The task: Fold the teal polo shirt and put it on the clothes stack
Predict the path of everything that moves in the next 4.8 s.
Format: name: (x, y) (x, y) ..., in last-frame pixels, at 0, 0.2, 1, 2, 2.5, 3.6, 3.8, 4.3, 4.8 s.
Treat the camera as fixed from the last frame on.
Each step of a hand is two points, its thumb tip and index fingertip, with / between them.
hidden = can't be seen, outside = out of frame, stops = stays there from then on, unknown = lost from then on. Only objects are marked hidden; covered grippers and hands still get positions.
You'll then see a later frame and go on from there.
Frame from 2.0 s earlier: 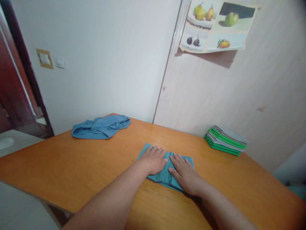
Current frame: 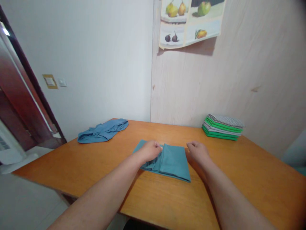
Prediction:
left hand: (162, 149)/(159, 154) (166, 151)/(161, 155) (171, 156)/(168, 148) (153, 144)/(155, 144) (158, 156)/(154, 152) (155, 148)/(155, 152) (154, 147)/(156, 148) (161, 154)/(159, 148) (162, 154)/(162, 146)
right hand: (188, 144)/(188, 150) (188, 144)/(187, 150) (186, 144)/(185, 150) (161, 160)/(164, 150) (161, 160)/(164, 150) unknown

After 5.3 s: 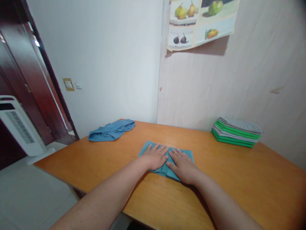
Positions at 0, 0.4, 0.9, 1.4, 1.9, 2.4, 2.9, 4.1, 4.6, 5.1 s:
folded teal polo shirt: (167, 161) (167, 162) (168, 163) (169, 163) (166, 176) (167, 176) (166, 175) (149, 175) (147, 174) (144, 177)
left hand: (168, 158)/(169, 149) (170, 157)/(169, 149) (165, 148)/(164, 141) (158, 149)/(155, 147) (153, 159)/(145, 157) (160, 185)/(163, 168) (161, 195)/(165, 168) (157, 185)/(161, 170) (144, 165)/(148, 158) (137, 160)/(145, 156)
right hand: (167, 163)/(170, 153) (169, 160)/(171, 152) (176, 153)/(177, 149) (193, 159)/(196, 164) (191, 160)/(200, 167) (185, 165)/(194, 167) (184, 164)/(190, 167) (152, 174)/(147, 166) (148, 187)/(145, 176) (152, 194)/(147, 181)

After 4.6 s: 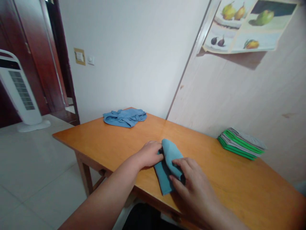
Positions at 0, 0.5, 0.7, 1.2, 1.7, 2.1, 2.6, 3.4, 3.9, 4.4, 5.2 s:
left hand: (164, 157)/(167, 151) (159, 150)/(168, 148) (154, 153)/(163, 151) (167, 178)/(178, 166) (175, 166)/(177, 165) (172, 169)/(179, 164) (164, 181)/(175, 176) (181, 180)/(183, 171) (176, 172)/(179, 172) (178, 176)/(183, 174) (181, 185)/(182, 182)
right hand: (174, 177)/(172, 166) (177, 183)/(173, 171) (177, 184)/(173, 170) (179, 183)/(177, 166) (186, 179)/(187, 161) (189, 173)/(186, 170) (191, 174)/(190, 172) (188, 173)/(193, 179) (188, 171)/(188, 174) (187, 170)/(187, 170) (193, 167)/(189, 166)

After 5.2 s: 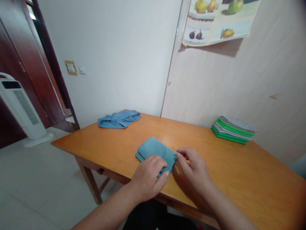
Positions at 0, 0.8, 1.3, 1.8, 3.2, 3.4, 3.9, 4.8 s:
folded teal polo shirt: (156, 155) (173, 152) (176, 156) (176, 155) (178, 155) (178, 158) (181, 158) (178, 159)
left hand: (167, 172)/(168, 170) (159, 162)/(161, 152) (160, 162)/(162, 161) (164, 150)/(166, 143) (160, 138)/(162, 139) (166, 133)/(169, 136) (177, 148)/(172, 140) (177, 150)/(172, 140)
right hand: (178, 156)/(176, 155) (181, 163)/(176, 153) (178, 158)/(176, 151) (183, 151)/(180, 149) (174, 171)/(172, 157) (188, 154)/(186, 147) (188, 143)/(185, 140) (187, 151)/(185, 145)

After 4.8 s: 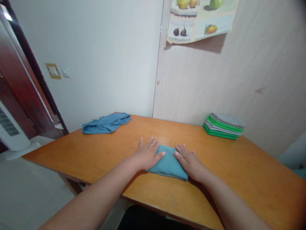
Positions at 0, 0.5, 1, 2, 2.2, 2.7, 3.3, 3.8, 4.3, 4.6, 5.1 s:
left hand: (166, 153)/(161, 143) (176, 166)/(172, 151) (175, 168)/(172, 151) (178, 172)/(178, 154) unknown
right hand: (176, 154)/(176, 147) (190, 144)/(184, 146) (187, 151)/(188, 156) (180, 155)/(180, 157) (180, 153)/(180, 157) (179, 153)/(176, 152) (182, 149)/(180, 151) (174, 150)/(172, 145) (174, 150)/(175, 145) (184, 146)/(182, 146) (165, 152)/(168, 146)

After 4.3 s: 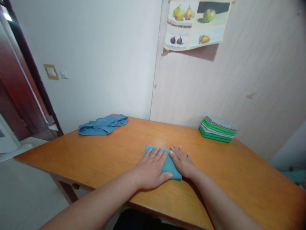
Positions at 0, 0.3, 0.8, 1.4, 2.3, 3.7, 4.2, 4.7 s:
right hand: (170, 152)/(170, 147) (179, 148)/(178, 148) (161, 154)/(164, 148) (160, 158)/(165, 149) (160, 159)/(165, 149) (170, 183)/(169, 155) (187, 180)/(186, 168) (181, 179)/(182, 184)

